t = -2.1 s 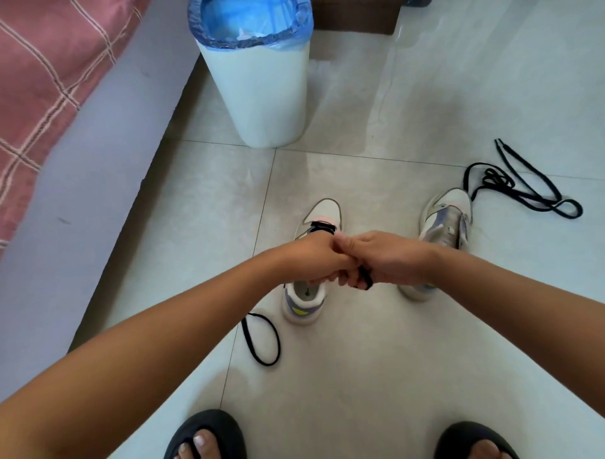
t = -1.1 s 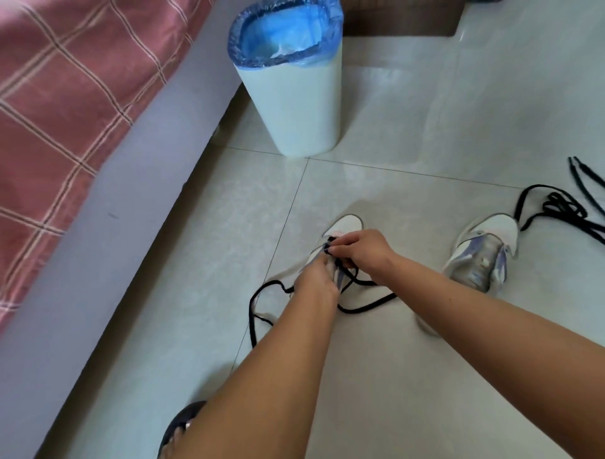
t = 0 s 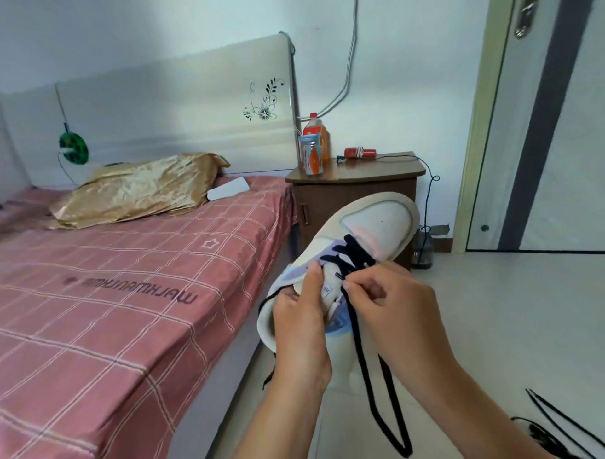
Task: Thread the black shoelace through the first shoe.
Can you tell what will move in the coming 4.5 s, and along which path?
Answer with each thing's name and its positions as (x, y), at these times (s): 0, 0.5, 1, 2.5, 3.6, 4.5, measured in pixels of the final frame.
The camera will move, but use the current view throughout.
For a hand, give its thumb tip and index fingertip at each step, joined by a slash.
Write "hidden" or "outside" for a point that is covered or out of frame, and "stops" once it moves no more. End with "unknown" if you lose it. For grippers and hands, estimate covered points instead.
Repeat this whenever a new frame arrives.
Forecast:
white and lavender sneaker: (336, 260) (330, 271) (331, 270) (343, 304) (350, 437) (353, 431)
black shoelace: (348, 270) (352, 276) (355, 268) (360, 319) (348, 419) (366, 389)
left hand: (317, 265)/(334, 275) (323, 269)/(333, 291) (325, 271)/(316, 305) (335, 284)/(346, 288) (354, 384)/(332, 390) (353, 378)/(333, 379)
right hand: (348, 285)/(343, 287) (355, 289)/(355, 289) (358, 275)/(357, 278) (357, 297)/(356, 285) (398, 377)/(392, 370) (435, 361)/(441, 361)

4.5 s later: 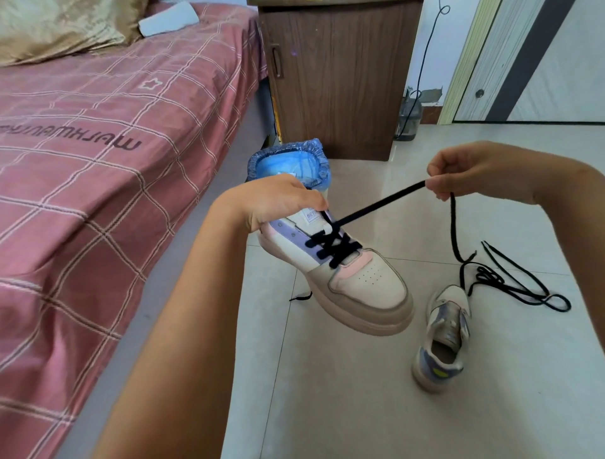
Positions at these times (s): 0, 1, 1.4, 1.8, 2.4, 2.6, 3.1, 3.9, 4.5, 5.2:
white and lavender sneaker: (331, 257) (352, 173) (362, 110) (360, 102) (355, 103) (343, 102) (365, 85) (353, 109) (339, 132) (367, 176)
black shoelace: (345, 225) (371, 147) (377, 97) (382, 83) (381, 83) (362, 82) (372, 70) (373, 94) (361, 114) (399, 165)
left hand: (333, 207)/(309, 219) (341, 153)/(350, 155) (357, 131)/(375, 122) (363, 121)/(359, 136) (365, 117)/(358, 131) (346, 116)/(352, 133) (357, 106)/(363, 100) (354, 119)/(352, 129) (388, 140)/(361, 148) (357, 154)/(361, 148)
right hand: (425, 189)/(431, 190) (378, 124)/(381, 129) (381, 116)/(389, 126) (389, 96)/(392, 108) (399, 92)/(405, 104) (367, 113)/(364, 113) (381, 95)/(383, 94) (384, 99)/(383, 94) (380, 106)/(381, 111) (373, 135)/(379, 140)

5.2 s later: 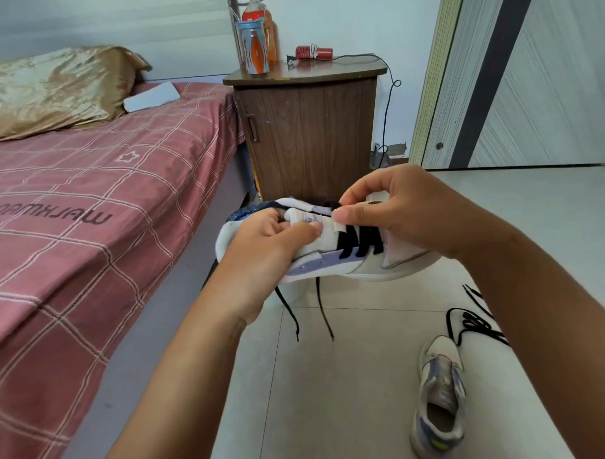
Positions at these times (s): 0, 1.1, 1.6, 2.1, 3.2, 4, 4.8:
white and lavender sneaker: (331, 246) (330, 277) (275, 338) (281, 391) (332, 452) stops
black shoelace: (357, 238) (329, 263) (315, 322) (304, 370) (321, 394) (313, 421) (288, 415)
left hand: (317, 228)/(322, 221) (298, 223)/(296, 255) (278, 274)/(269, 289) (274, 339)/(266, 352) (324, 421)/(333, 411) (301, 414)/(301, 403) (162, 321)/(176, 323)
right hand: (329, 212)/(336, 215) (379, 190)/(369, 187) unknown

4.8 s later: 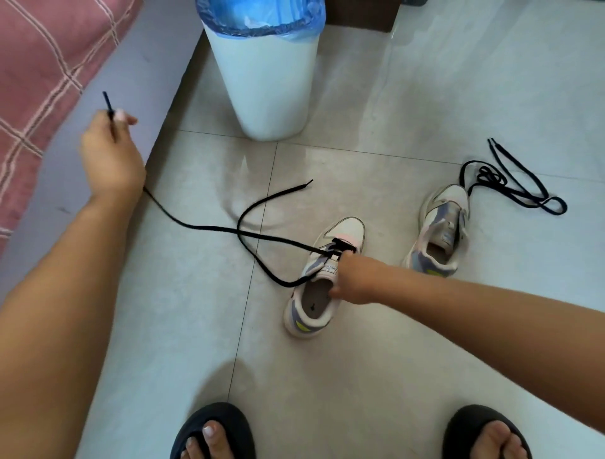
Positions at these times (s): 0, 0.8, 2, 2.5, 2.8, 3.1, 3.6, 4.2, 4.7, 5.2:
white and lavender sneaker: (323, 274) (348, 276) (349, 277) (347, 274) (347, 271) (343, 266) stops
black shoelace: (284, 241) (325, 271) (339, 253) (319, 274) (324, 268) (342, 261) (339, 249) (345, 257) stops
left hand: (114, 112)/(137, 123) (330, 252)/(321, 259) (347, 263)/(336, 269) (349, 283)/(334, 285) (334, 280)/(328, 290) (323, 275)/(325, 282) (340, 272)/(323, 279) (339, 260)/(326, 288) (328, 239)/(333, 240) (333, 239)/(333, 253)
right hand: (330, 295)/(351, 280) (369, 288)/(366, 304) (358, 274)/(348, 270) (353, 272)/(349, 281) (381, 280)/(362, 278) (521, 401)/(521, 397) (350, 263)/(354, 262) (360, 291)/(363, 286) (352, 285)/(354, 286) (354, 283)/(354, 282)

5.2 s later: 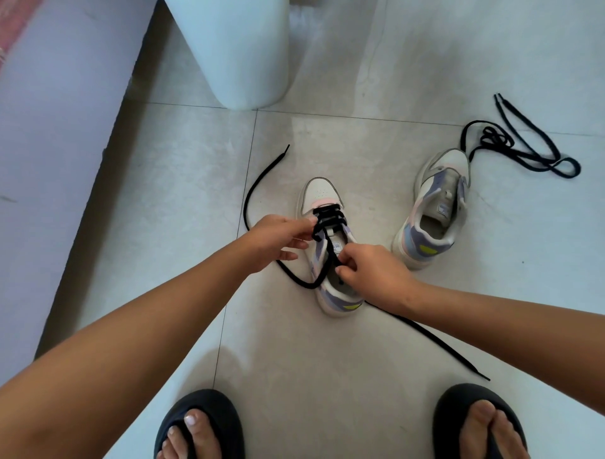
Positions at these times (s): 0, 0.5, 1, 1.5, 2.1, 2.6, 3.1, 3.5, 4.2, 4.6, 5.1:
white and lavender sneaker: (331, 246) (331, 248) (328, 250) (324, 253) (320, 252) (321, 254) (321, 254) (317, 251) (327, 257) stops
black shoelace: (329, 238) (323, 238) (322, 239) (319, 226) (320, 222) (319, 223) (313, 224) (315, 222) (322, 255) (331, 262) (333, 261)
left hand: (315, 217)/(316, 233) (298, 232)/(293, 235) (300, 226)/(304, 229) (314, 237)/(309, 241) (318, 245)/(313, 253) (316, 236)/(315, 247) (306, 238)/(309, 239) (322, 266)/(308, 257) (318, 271)/(306, 292) (326, 263)/(350, 270) (338, 283)/(344, 289)
right hand: (339, 264)/(340, 263) (345, 261)/(342, 260) (341, 259)/(341, 258) (333, 238)/(328, 244) (334, 238)/(331, 243) (325, 235)/(317, 236) (321, 239)/(318, 239) (326, 244)/(328, 240) (329, 278)/(335, 289) (338, 266)/(342, 278) (331, 260)/(341, 265)

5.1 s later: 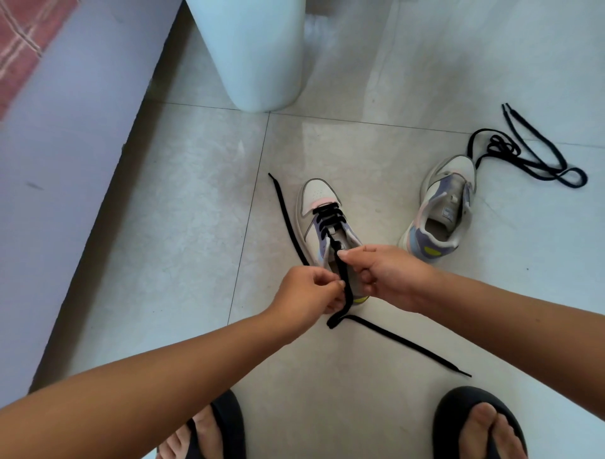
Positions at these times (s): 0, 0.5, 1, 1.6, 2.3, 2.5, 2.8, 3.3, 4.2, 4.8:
white and lavender sneaker: (331, 240) (331, 240) (331, 240) (331, 240) (331, 240) (331, 240) (335, 246) (327, 245) (327, 27) hidden
black shoelace: (338, 257) (338, 258) (330, 249) (348, 225) (333, 220) (320, 232) (317, 230) (330, 225) (337, 59) outside
left hand: (343, 279)/(348, 285) (334, 259)/(344, 286) (309, 284)/(308, 293) (345, 200)/(337, 223) (312, 152)/(315, 171) (379, 161)/(381, 210) (273, 183)/(263, 204) (328, 207)/(325, 215) (288, 50)/(301, 68) outside
right hand: (337, 256)/(346, 261) (335, 264)/(335, 263) (345, 251)/(352, 257) (401, 201)/(405, 223) (424, 195)/(427, 213) (344, 192)/(348, 207) (349, 251)/(350, 219) (338, 240)/(330, 231) (365, 65)/(351, 52) outside

